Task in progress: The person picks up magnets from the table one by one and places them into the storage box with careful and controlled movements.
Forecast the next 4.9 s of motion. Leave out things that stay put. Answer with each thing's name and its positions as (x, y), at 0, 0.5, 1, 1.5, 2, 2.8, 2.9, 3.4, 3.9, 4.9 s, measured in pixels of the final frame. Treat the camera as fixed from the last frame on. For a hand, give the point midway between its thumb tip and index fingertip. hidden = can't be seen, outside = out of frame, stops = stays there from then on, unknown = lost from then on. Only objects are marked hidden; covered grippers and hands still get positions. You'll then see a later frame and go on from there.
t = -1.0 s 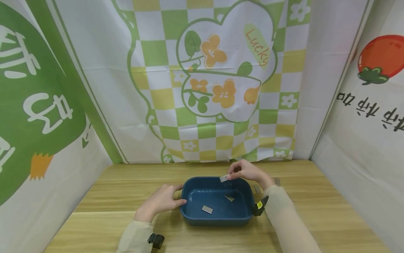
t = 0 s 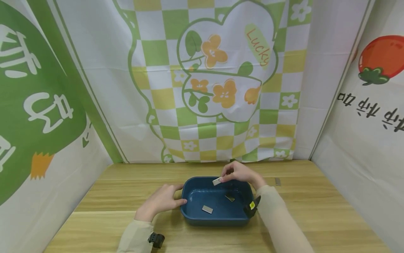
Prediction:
small silver rectangular magnet: (217, 181) (215, 183) (214, 186) (212, 191) (206, 209) stops
right hand: (215, 178) (212, 180) (211, 183) (210, 187) (210, 180) (219, 175) (220, 174) (225, 173) (231, 172) (244, 172)

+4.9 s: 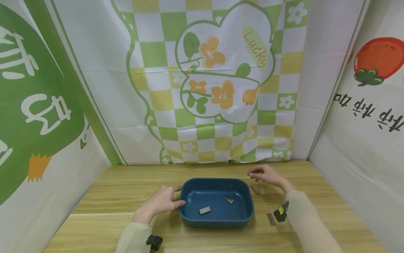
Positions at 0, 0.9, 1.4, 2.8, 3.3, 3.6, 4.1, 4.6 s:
right hand: (243, 173) (252, 174) (256, 175) (267, 179) (269, 179) stops

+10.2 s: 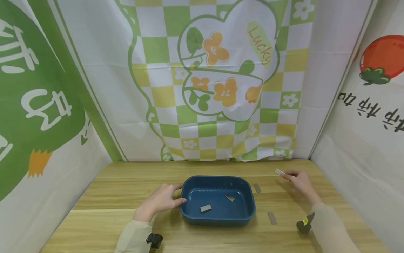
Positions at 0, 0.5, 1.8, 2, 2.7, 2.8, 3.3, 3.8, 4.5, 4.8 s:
small silver rectangular magnet: (280, 172) (277, 170) (270, 169) (269, 169) (262, 171) (260, 172) (255, 172) (251, 173) (245, 174) (242, 175)
right hand: (275, 173) (273, 170) (266, 170) (264, 170) (258, 171) (257, 171) (252, 171) (248, 172) (241, 173) (239, 173)

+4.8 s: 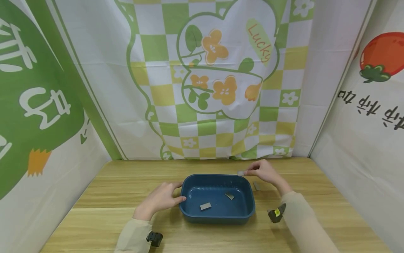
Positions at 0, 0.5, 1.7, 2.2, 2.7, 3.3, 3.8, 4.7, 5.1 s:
small silver rectangular magnet: (242, 173) (238, 173) (228, 176) (225, 177) (221, 177) (217, 181) (215, 184) (203, 206) (203, 206)
right hand: (239, 172) (234, 171) (225, 173) (222, 174) (218, 174) (215, 177) (213, 180) (215, 178) (218, 177)

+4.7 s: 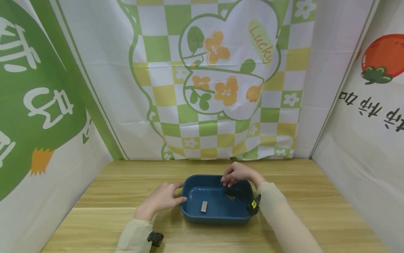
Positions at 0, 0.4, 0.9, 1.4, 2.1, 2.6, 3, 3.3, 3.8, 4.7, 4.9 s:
right hand: (216, 179) (219, 177) (222, 175) (225, 174) (233, 173) (238, 174) (243, 176) (245, 178) (249, 180) (258, 191) (259, 192)

